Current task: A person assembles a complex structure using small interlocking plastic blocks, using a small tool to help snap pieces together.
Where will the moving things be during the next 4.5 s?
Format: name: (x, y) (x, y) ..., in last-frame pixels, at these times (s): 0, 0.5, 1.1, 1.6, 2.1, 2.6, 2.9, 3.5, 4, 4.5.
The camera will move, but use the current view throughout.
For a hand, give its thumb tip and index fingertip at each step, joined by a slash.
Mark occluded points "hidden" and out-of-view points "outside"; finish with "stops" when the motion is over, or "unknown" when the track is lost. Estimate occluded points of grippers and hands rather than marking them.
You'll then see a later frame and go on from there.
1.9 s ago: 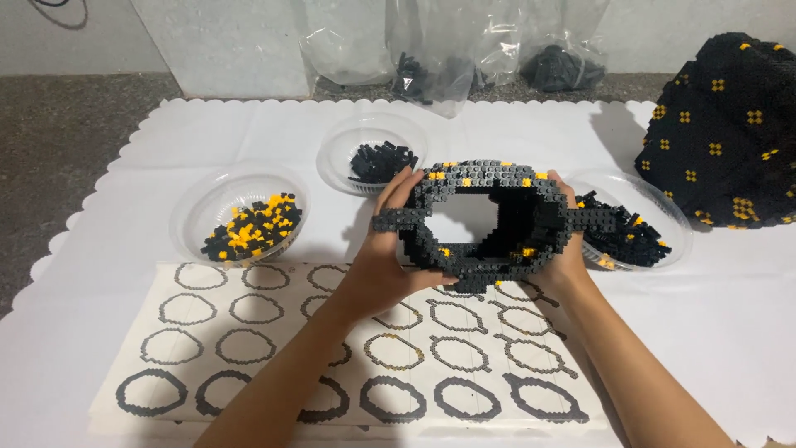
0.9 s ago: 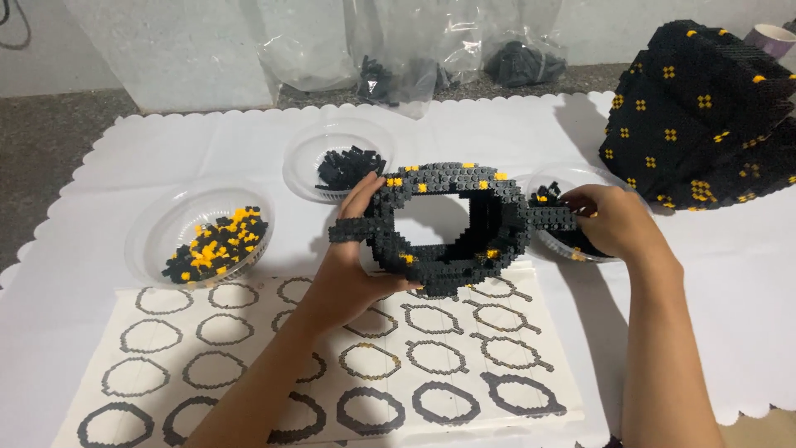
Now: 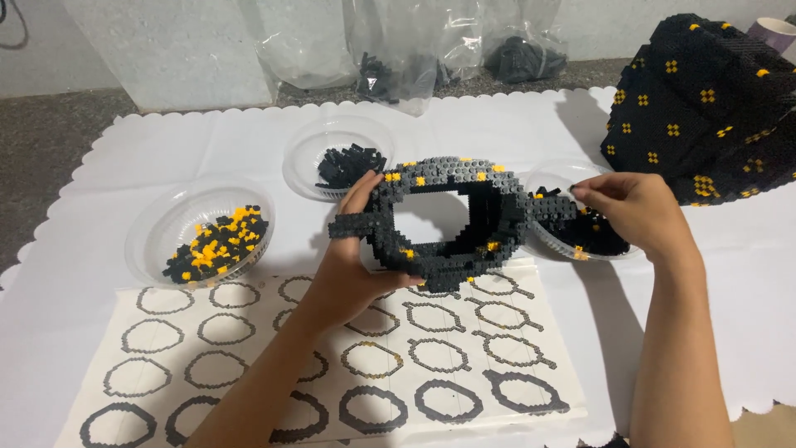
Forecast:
hollow black and yellow block structure with two side tabs: (446, 223) (444, 205) (429, 194) (429, 187) (423, 185) (423, 185) (423, 185) (423, 185) (426, 194) (419, 187)
small black block: (573, 190) (564, 149) (486, 204) (413, 256) (407, 266) (417, 268) (409, 260) (379, 231) (387, 222) hidden
left hand: (420, 278)/(378, 178) (423, 247)/(378, 166) (411, 226)/(358, 180) (420, 226)/(368, 170) (400, 297)/(409, 249) (416, 271)/(409, 268) (412, 268)/(407, 253) (379, 235)/(383, 225) (379, 229)/(391, 220) (377, 237)/(386, 230)
right hand: (580, 191)/(577, 196) (573, 156)/(569, 149) (520, 177)/(510, 174) (425, 265)/(413, 256) (418, 265)/(413, 267) (424, 269)/(425, 284) (458, 253)/(450, 259) (537, 146)/(533, 134) (511, 171)/(492, 160) (488, 197)/(501, 179)

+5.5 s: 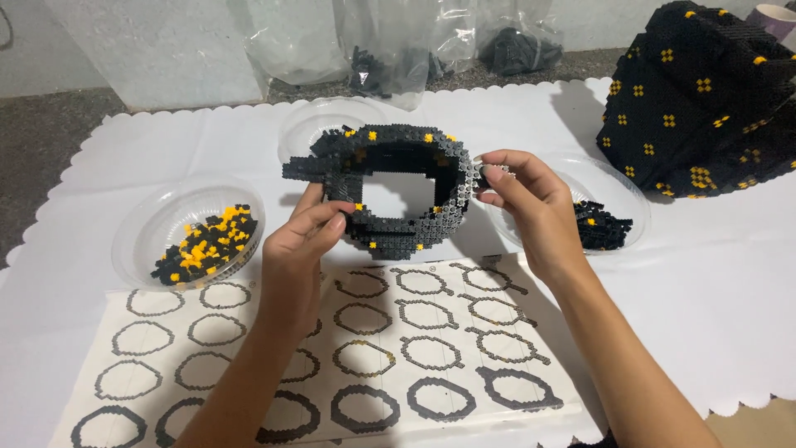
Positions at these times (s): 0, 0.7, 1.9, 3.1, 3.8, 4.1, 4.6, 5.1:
hollow black and yellow block structure with two side tabs: (398, 189) (395, 192) (395, 193) (392, 199) (389, 201) (386, 202) (386, 202) (398, 197)
left hand: (338, 221)/(351, 212) (341, 223)/(355, 213) (346, 227)/(359, 218) (318, 219)/(330, 207) (284, 215)/(295, 202) (282, 212)/(296, 199) (265, 209)/(284, 194) (328, 217)/(335, 194)
right hand: (490, 171)/(487, 161) (475, 187)/(482, 170) (478, 183)/(482, 168) (478, 185)/(483, 173) (479, 186)/(484, 175) (483, 187)/(485, 175) (489, 186)/(489, 177) (490, 184)/(491, 176)

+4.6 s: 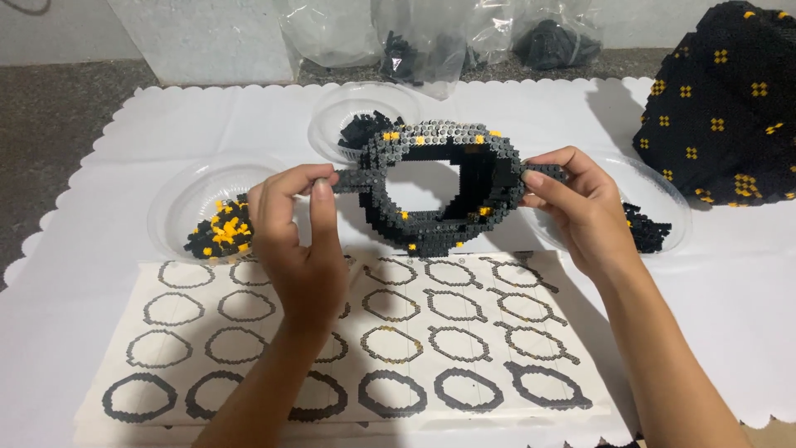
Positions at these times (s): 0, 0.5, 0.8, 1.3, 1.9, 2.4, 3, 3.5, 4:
hollow black and yellow block structure with two side tabs: (438, 187) (447, 182) (447, 183) (444, 185) (440, 186) (438, 187) (437, 179) (425, 174) (436, 178)
left hand: (319, 185)/(334, 173) (376, 199)/(383, 176) (374, 199)/(385, 178) (367, 198)/(382, 180) (375, 202)/(384, 187) (380, 194)/(384, 185) (389, 206)/(395, 194) (409, 218)/(408, 210) (377, 199)/(379, 162)
right hand: (531, 179)/(530, 170) (532, 178)/(533, 169) (532, 177)/(533, 167) (530, 180)/(532, 168) (530, 178)/(530, 165) (526, 178)/(538, 161) (405, 245)/(403, 193) (396, 223)/(391, 188) (405, 221)/(404, 198)

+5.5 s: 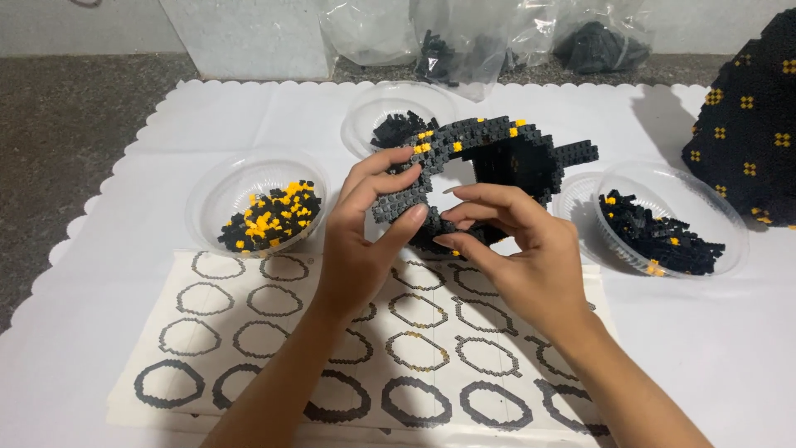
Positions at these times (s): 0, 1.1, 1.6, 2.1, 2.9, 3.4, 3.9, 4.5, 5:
small white plastic hammer tool: hidden hidden (371, 288) (405, 245) (407, 247) (407, 246) (406, 253) (405, 249) (377, 290)
left hand: (424, 207)/(422, 173) (416, 206)/(420, 177) (383, 320)/(356, 276) (373, 297)/(381, 258) (368, 303)/(380, 264) (372, 305)/(380, 257) (360, 310)/(376, 274) (368, 306)/(381, 262) (336, 327)/(351, 293)
right hand: (443, 240)/(452, 194) (441, 250)/(447, 193) (442, 241)/(452, 192) (440, 243)/(450, 191) (441, 241)/(453, 188) (440, 240)/(451, 186) (444, 243)/(451, 185) (438, 245)/(451, 186) (481, 216)/(449, 194)

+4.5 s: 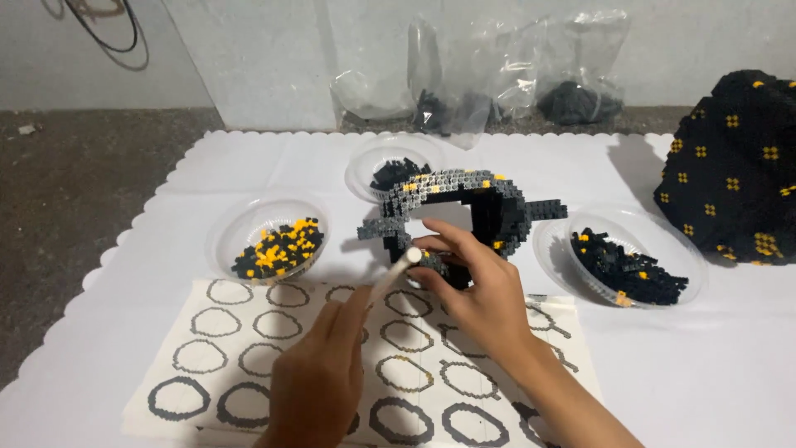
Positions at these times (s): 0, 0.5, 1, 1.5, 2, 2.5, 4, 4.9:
small white plastic hammer tool: (391, 276) (371, 317) hidden hidden hidden (400, 274) hidden hidden
left hand: (356, 325)/(368, 287) (330, 349)/(345, 318) (415, 252)/(390, 188) (419, 265)/(392, 192) (380, 314)/(372, 302) (395, 283)/(398, 283) (378, 297)/(373, 294) (415, 276)/(384, 195)
right hand: (417, 272)/(427, 222) (450, 248)/(425, 229) (446, 252)/(419, 241) (446, 249)/(419, 237) (444, 252)/(419, 228) (443, 250)/(419, 230) (442, 249)/(419, 227) (444, 250)/(423, 236)

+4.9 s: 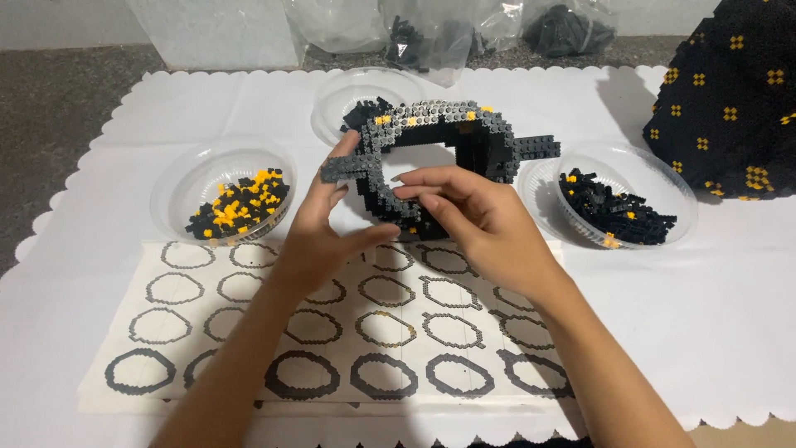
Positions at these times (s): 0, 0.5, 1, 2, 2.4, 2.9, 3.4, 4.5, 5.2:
left hand: (395, 228)/(355, 136) (411, 224)/(374, 112) (415, 218)/(369, 119) (408, 217)/(367, 119) stops
right hand: (427, 196)/(401, 181) (428, 196)/(402, 183) (427, 215)/(406, 171) (424, 205)/(416, 170) (645, 131)/(647, 117) (576, 193)/(574, 182) (591, 179)/(587, 177) (589, 191)/(585, 185) (588, 186)/(585, 171)

